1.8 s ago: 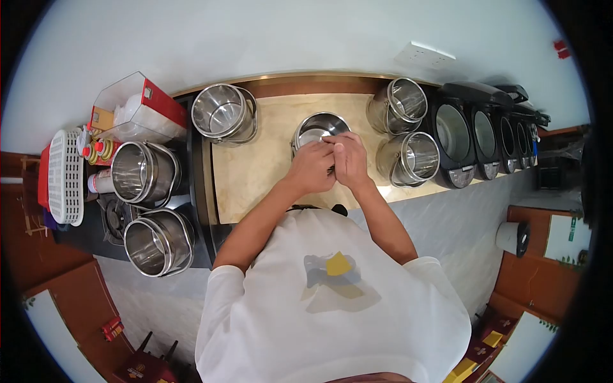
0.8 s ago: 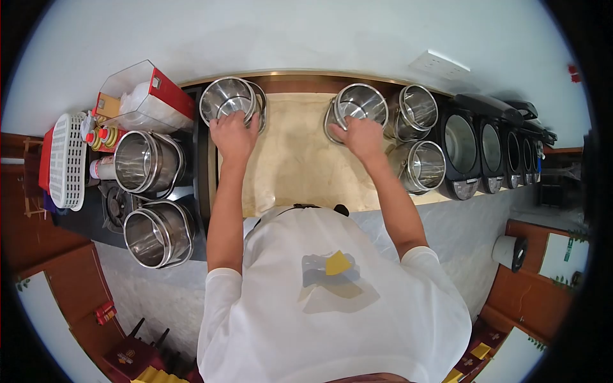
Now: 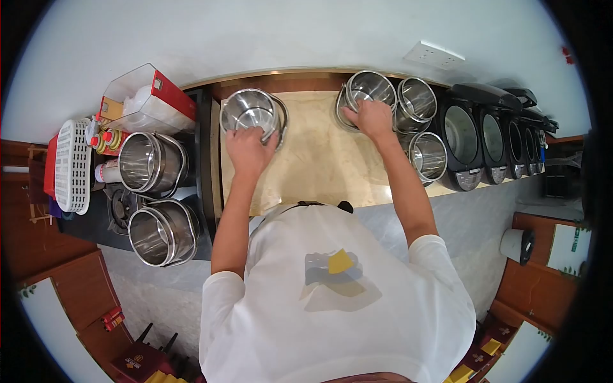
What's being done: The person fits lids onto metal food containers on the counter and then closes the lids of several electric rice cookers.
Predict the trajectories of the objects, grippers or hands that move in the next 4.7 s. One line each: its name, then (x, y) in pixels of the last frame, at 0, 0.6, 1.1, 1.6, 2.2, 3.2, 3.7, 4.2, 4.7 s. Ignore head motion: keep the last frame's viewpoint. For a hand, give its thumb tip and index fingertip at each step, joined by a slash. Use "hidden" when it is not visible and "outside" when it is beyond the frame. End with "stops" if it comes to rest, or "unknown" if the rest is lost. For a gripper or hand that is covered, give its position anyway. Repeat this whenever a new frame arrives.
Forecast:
steel pail with handle: (252, 117) (338, 156) (370, 155) (378, 156) stops
left hand: (276, 134)/(261, 140) (338, 191)/(338, 183) (366, 186)/(367, 179) (376, 185)/(377, 178) (232, 139)/(220, 127) (165, 148)/(155, 154) (167, 147)/(157, 155) (179, 157)/(167, 159) (178, 155)/(164, 158)
right hand: (343, 110)/(359, 112) (325, 171)/(326, 167) (365, 156)/(368, 167) (378, 157)/(381, 169) (350, 160)/(357, 146) (342, 161)/(354, 139) (343, 162)/(349, 150) stops

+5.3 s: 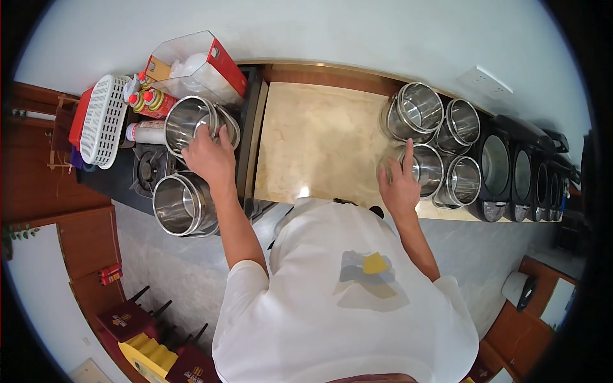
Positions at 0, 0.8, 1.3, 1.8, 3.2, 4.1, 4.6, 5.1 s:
steel pail with handle: (201, 128) (200, 129) (201, 129) (201, 129) (365, 154) (335, 165) (322, 156) (309, 136)
left hand: (224, 127)/(208, 130) (224, 127)/(207, 131) (222, 128)/(210, 132) (223, 128)/(210, 132) (301, 175)/(300, 154) (291, 153)/(301, 142) (278, 150)/(291, 142) (281, 135)/(278, 133)
right hand: (384, 169)/(390, 161) (384, 169)/(390, 162) (382, 171)/(388, 163) (383, 171)/(388, 163) (391, 168)/(379, 157) (357, 140)/(344, 147) (338, 124)/(330, 132) (332, 109)/(327, 112)

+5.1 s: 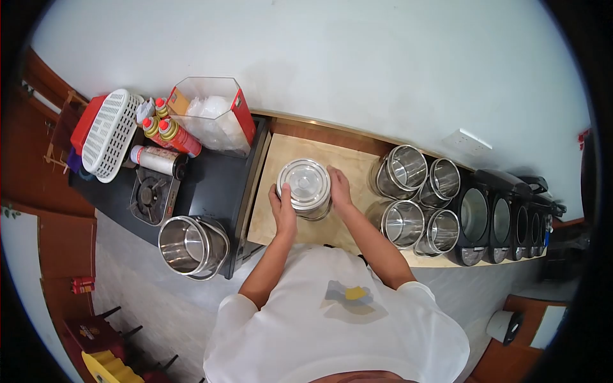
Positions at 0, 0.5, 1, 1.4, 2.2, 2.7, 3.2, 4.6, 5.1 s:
steel pail with handle: (305, 188) (291, 153) (291, 147) stops
left hand: (282, 185)/(278, 182) (274, 152)/(261, 145) (319, 145)/(298, 116) (318, 143)/(298, 115) unknown
right hand: (329, 166)/(324, 168) (325, 197)/(316, 185) (418, 363)/outside (431, 365)/(429, 376) (460, 337)/(463, 343) (430, 363)/(441, 366) (388, 375)/outside (308, 241)/(302, 230) (309, 242)/(303, 229)

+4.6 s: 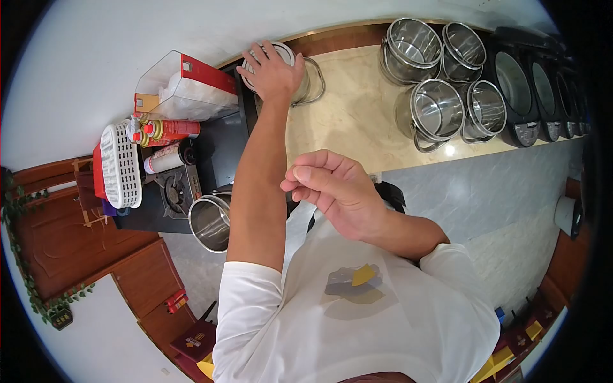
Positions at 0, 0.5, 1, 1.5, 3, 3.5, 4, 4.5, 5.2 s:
steel pail with handle: (213, 222) (213, 222) (213, 222) (213, 222) (223, 221) (225, 220) (212, 226) (258, 238) (294, 208)
right hand: (306, 171)/(295, 161) (306, 173)/(296, 160) (302, 186)/(298, 173) (302, 193)/(296, 177) (297, 377)/(276, 381) (288, 380)/outside (279, 336)/(264, 333) (300, 203)/(289, 197) (308, 243)/(299, 205)

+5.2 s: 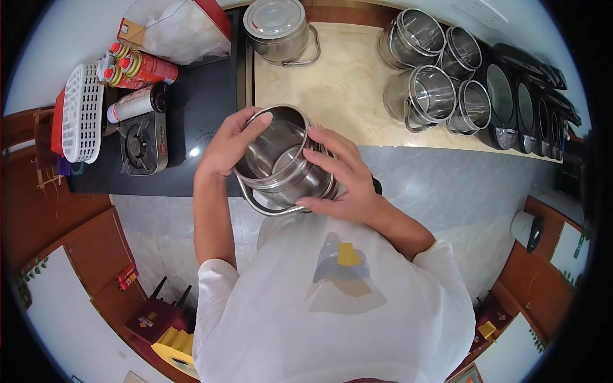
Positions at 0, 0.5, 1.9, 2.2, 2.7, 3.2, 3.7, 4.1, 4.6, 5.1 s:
steel pail with handle: (285, 161) (299, 143) (288, 97) (278, 97) (275, 91) stops
left hand: (265, 116)/(272, 122) (251, 112)/(279, 102) (256, 89)/(256, 83) (266, 119)/(243, 100) (286, 382)/outside outside (198, 328)/(184, 335) (299, 109)/(274, 73) (302, 108)/(280, 72) (303, 100)/(284, 69)
right hand: (303, 201)/(304, 151) (311, 183)/(319, 143) (320, 105)/(317, 108) (314, 104)/(316, 114) (309, 105)/(311, 119) (315, 95)/(323, 106) (309, 107)/(320, 124) (301, 30)/(303, 30) (298, 54)/(300, 53) (413, 114)/(425, 111)

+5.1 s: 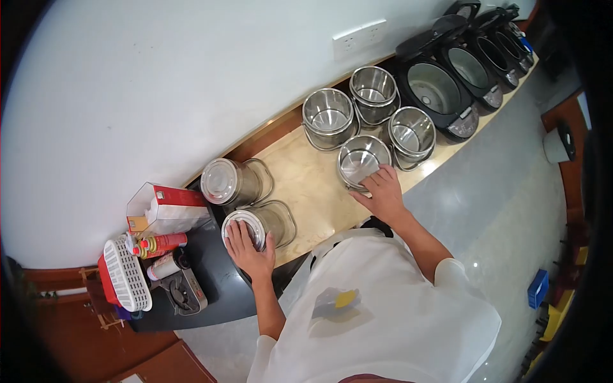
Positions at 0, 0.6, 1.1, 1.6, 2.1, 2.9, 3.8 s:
steel pail with handle: (329, 118) (329, 118) (329, 118) (322, 122) (293, 162) (294, 153) (272, 151)
steel pail with handle: (364, 164) (361, 180) (365, 190) (362, 186) stops
left hand: (267, 235)/(241, 222) (324, 215)/(316, 205) (348, 192)/(339, 175) (303, 193)/(306, 187) (264, 190)/(270, 181) (285, 159)/(270, 160) (298, 144)/(266, 130)
right hand: (354, 193)/(362, 183) (359, 206)/(376, 196) (341, 142)/(347, 135) (316, 141)/(323, 138) (309, 126)/(307, 136) (303, 123)/(297, 143) (293, 123)/(291, 143)

